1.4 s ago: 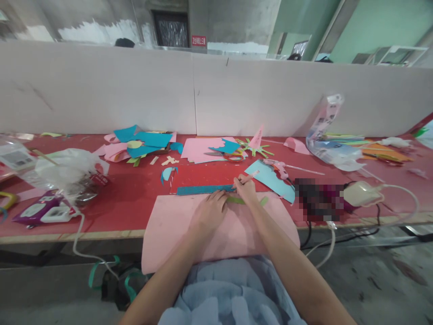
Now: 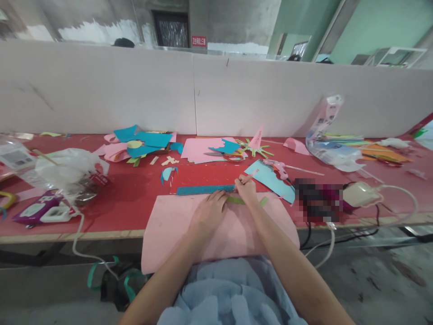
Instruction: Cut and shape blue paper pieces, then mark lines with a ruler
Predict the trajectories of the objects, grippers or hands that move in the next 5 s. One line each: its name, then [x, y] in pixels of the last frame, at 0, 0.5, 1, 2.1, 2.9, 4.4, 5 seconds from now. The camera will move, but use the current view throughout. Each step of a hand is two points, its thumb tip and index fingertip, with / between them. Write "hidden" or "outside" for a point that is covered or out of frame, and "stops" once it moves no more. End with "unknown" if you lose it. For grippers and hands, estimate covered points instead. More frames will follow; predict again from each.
right hand: [238, 181]/[239, 185] [239, 179]/[241, 184] [239, 180]/[240, 185] [239, 180]/[243, 185] [245, 174]/[246, 181] [234, 175]/[237, 184] [232, 175]/[235, 184]

